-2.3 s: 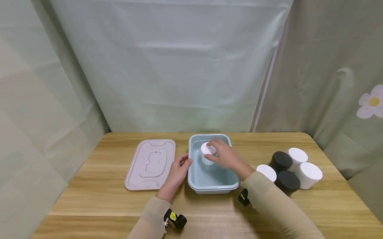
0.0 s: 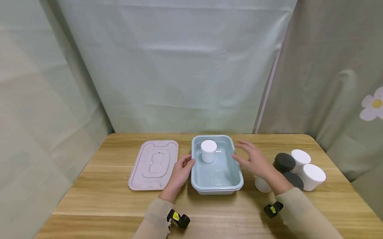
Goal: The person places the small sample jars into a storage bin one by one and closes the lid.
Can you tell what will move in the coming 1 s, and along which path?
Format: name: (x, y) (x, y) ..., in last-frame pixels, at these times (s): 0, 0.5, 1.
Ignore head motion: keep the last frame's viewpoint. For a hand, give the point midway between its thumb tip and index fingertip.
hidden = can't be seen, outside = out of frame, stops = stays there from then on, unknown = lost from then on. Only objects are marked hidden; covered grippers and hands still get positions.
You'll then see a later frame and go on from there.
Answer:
right hand: (227, 151) (239, 155) (250, 159)

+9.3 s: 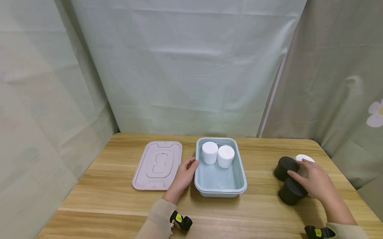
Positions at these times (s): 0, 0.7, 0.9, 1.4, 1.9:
black sample jar: (285, 168) (285, 167) (285, 167) (283, 166) (278, 160)
right hand: (286, 167) (281, 164) (279, 163) (276, 161) (271, 155)

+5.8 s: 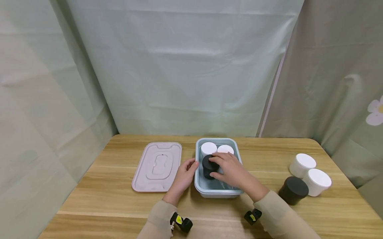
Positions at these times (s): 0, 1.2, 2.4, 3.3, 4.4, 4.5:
black sample jar: (293, 191) (293, 191) (293, 191) (294, 190) (267, 170) (265, 168)
right hand: (204, 167) (251, 163) (271, 175) (282, 183) (257, 163) (255, 162)

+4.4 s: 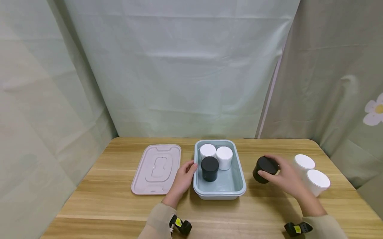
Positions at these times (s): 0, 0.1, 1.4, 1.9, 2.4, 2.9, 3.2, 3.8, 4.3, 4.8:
black sample jar: (264, 170) (262, 169) (235, 161) (231, 164) (229, 167) stops
right hand: (256, 164) (253, 163) (226, 156) (222, 162) (219, 165) (218, 167) (219, 167) (230, 166) (246, 167) (268, 167)

